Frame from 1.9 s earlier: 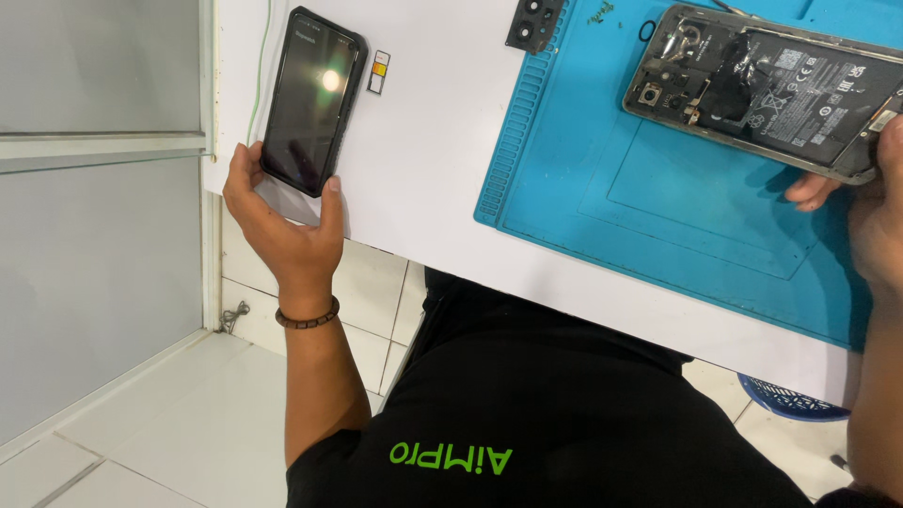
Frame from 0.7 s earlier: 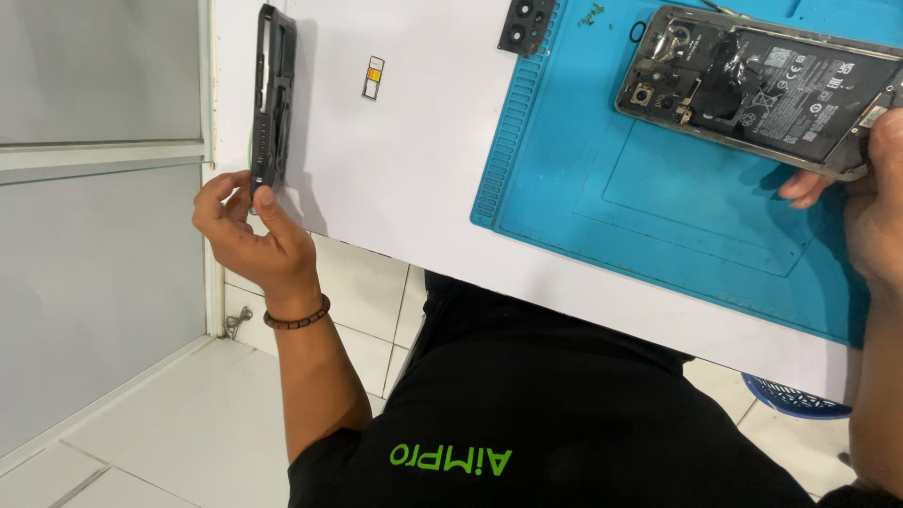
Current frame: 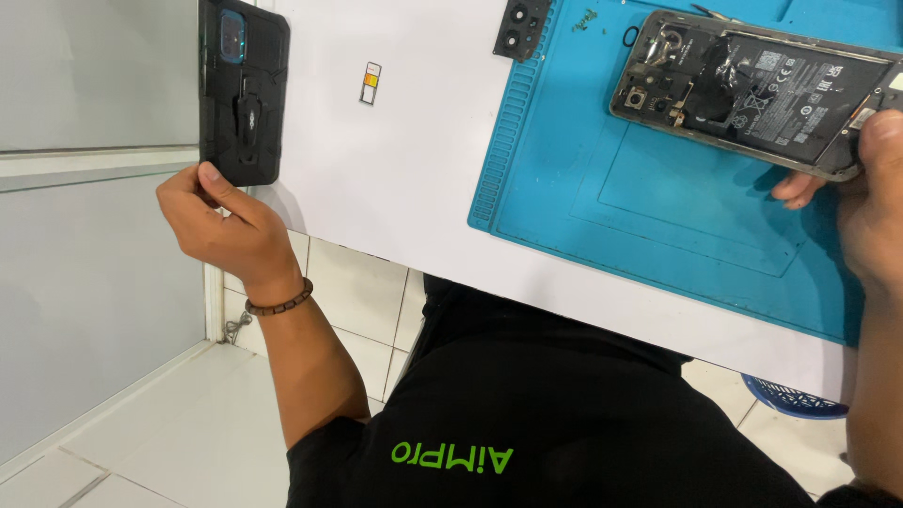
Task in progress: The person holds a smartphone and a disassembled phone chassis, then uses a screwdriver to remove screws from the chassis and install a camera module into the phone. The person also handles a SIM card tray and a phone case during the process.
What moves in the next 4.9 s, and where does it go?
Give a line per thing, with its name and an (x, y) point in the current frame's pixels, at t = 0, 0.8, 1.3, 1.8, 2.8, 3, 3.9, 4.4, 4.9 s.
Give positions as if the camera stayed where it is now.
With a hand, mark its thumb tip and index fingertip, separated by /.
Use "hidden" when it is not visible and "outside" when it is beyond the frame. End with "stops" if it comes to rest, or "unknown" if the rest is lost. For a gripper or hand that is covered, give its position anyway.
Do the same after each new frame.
smartphone in black rugged case: (243, 92) (265, 97) (272, 95) stops
disassembled phone chassis with mint frame: (762, 93) (765, 95) (781, 93) (776, 111) (772, 95) (785, 92) (782, 87) (794, 89) (777, 99)
left hand: (197, 174)/(212, 175) (211, 158)/(230, 185) (496, 109)/(493, 62) (673, 28)/(641, 89) (640, 52)/(635, 95) (647, 98)/(666, 74) (657, 130)/(667, 41) (656, 106)/(675, 76) (635, 55)/(653, 67)
right hand: (874, 120)/(789, 180) (881, 113)/(870, 90) outside/(894, 89) (887, 151)/(880, 115) (890, 152)/(856, 76) outside/(874, 91) (868, 154)/(862, 99) (876, 162)/(859, 106) (844, 179)/(830, 156)

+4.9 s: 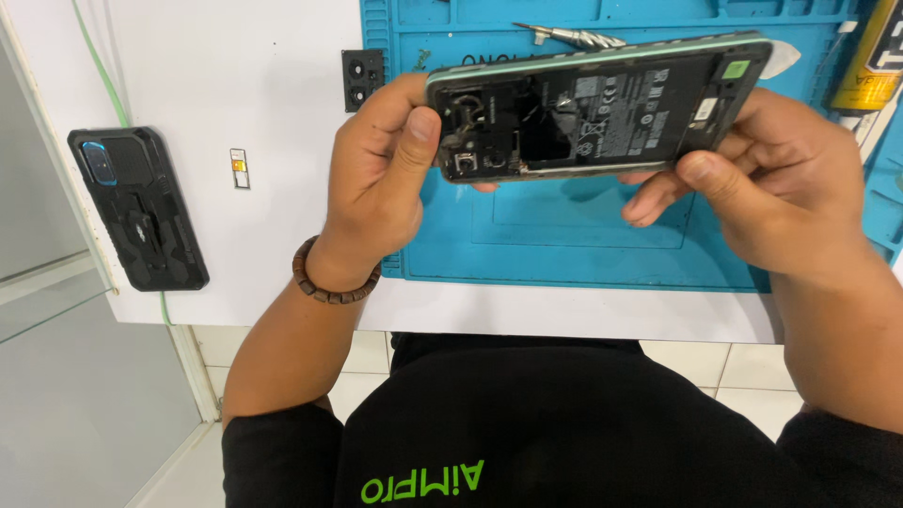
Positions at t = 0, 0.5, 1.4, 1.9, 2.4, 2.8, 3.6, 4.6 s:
disassembled phone chassis with mint frame: (593, 113) (614, 166) (613, 179) (606, 199) (608, 230) (613, 244) (595, 193) (612, 197)
left hand: (427, 122)/(467, 114) (476, 180)/(508, 138) (505, 178)/(525, 164) (546, 199)/(557, 185) (576, 251)/(571, 224) (585, 260)/(585, 233) (520, 186)/(545, 150) (554, 217)/(564, 177)
right hand: (686, 163)/(671, 141) (765, 147)/(705, 121) (757, 135)/(698, 136) (707, 192)/(672, 164) (641, 244)/(641, 216) (640, 256)/(644, 226) (728, 153)/(664, 155) (621, 211)/(620, 184)

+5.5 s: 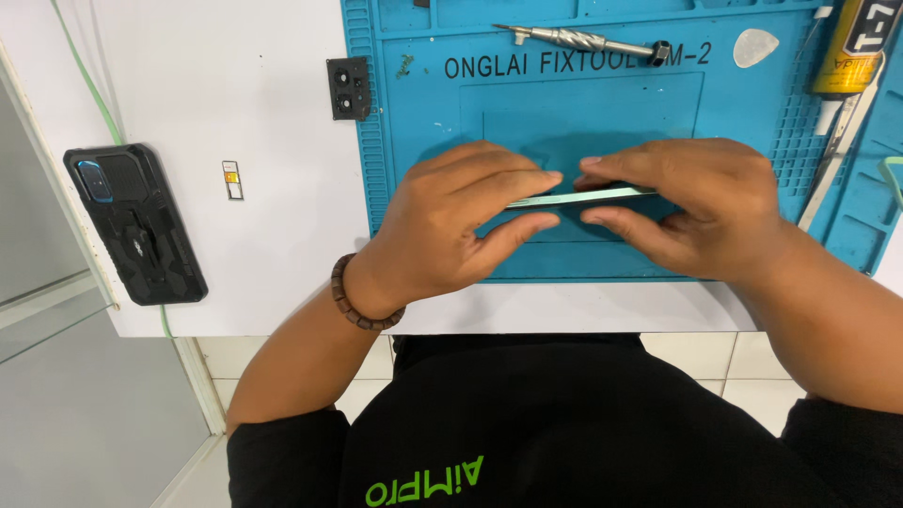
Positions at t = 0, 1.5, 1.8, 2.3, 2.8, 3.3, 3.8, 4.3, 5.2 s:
disassembled phone chassis with mint frame: (578, 198) (554, 194) (545, 208) (538, 210) (569, 200) (607, 219) (598, 219) (618, 259) (593, 236)
left hand: (556, 221)/(558, 182) (495, 216)/(495, 195) (503, 215)/(506, 207) (481, 218)/(482, 212) (478, 222)/(479, 211) (593, 211)/(590, 215) (563, 211)/(599, 206) (575, 279)/(577, 254) (516, 260)/(508, 215)
right hand: (583, 221)/(587, 175) (577, 215)/(582, 177) (565, 207)/(572, 196) (571, 211)/(580, 193) (618, 201)/(618, 178) (607, 217)/(605, 201) (618, 219)/(616, 214) (638, 285)/(633, 233) (606, 246)/(620, 217)

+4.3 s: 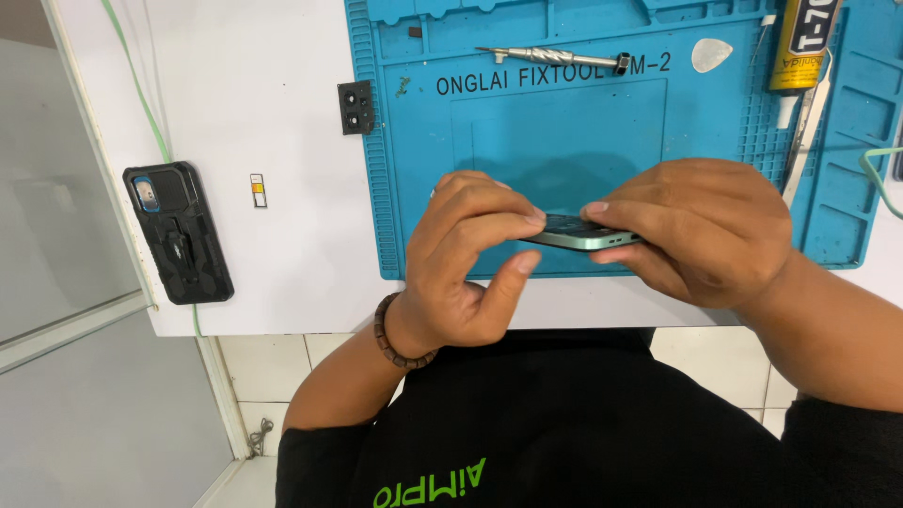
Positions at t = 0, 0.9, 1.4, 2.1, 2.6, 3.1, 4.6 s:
disassembled phone chassis with mint frame: (578, 233) (554, 213) (559, 209) (566, 219) (574, 245) (575, 243) (536, 170)
left hand: (538, 249)/(537, 226) (488, 235)/(476, 193) (496, 223)/(505, 213) (520, 231)/(524, 216) (568, 279)/(562, 225) (548, 272)/(558, 251) (481, 212)/(467, 148)
right hand: (600, 258)/(595, 213) (572, 225)/(584, 200) (569, 247)/(590, 166) (597, 254)/(619, 197) (612, 270)/(607, 233) (584, 286)/(590, 169) (619, 199)/(586, 210)

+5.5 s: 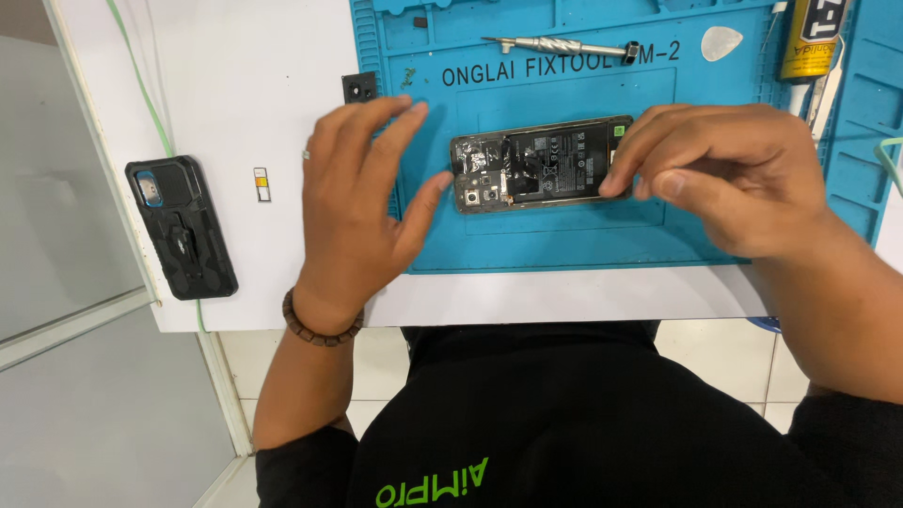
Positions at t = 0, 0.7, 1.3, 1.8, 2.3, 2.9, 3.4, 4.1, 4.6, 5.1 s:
disassembled phone chassis with mint frame: (543, 165) (502, 177) stops
silver precision screwdriver: (562, 45) (565, 43) (540, 45) (515, 47) (467, 130) (467, 132) (445, 138) hidden hidden hidden
left hand: (446, 167)/(425, 114) (365, 112)/(376, 91) (407, 129)/(427, 118) (426, 147)/(436, 139) (443, 153)/(442, 140) (441, 151)/(440, 141) (443, 150)/(442, 134) (395, 96)/(389, 93) (388, 81)/(382, 97) (392, 112)/(382, 123)
right hand: (652, 178)/(643, 196) (643, 62)/(659, 44) unknown

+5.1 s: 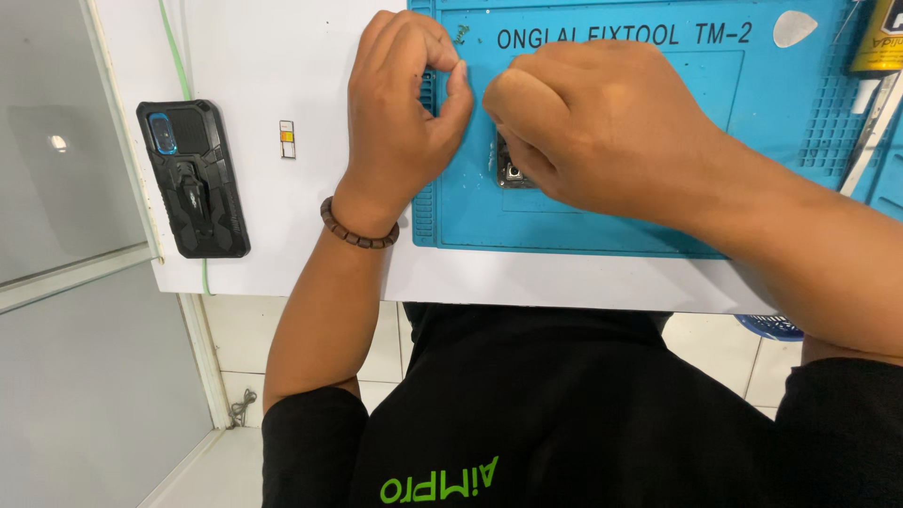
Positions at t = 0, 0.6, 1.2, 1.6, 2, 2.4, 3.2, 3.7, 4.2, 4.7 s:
silver precision screwdriver: hidden (591, 14) (586, 14) (568, 45) (600, 72) (591, 80) hidden hidden hidden hidden
left hand: (452, 68)/(443, 78) (461, 69)/(439, 30) (457, 70)/(436, 42) (475, 74)/(454, 49) (465, 63)/(469, 42) (436, 50)/(450, 37) (448, 55)/(445, 51) (451, 37)/(450, 49) (441, 42)/(438, 52) (442, 52)/(440, 40)
right hand: (540, 99)/(538, 129) (547, 16)/(563, 13) (555, 20)/outside (538, 61)/(584, 51) (599, 88)/(600, 59) (590, 92)/(591, 65) (577, 95)/(570, 82) (532, 88)/(612, 91) (580, 84)/(565, 65) (554, 73)/(596, 75)

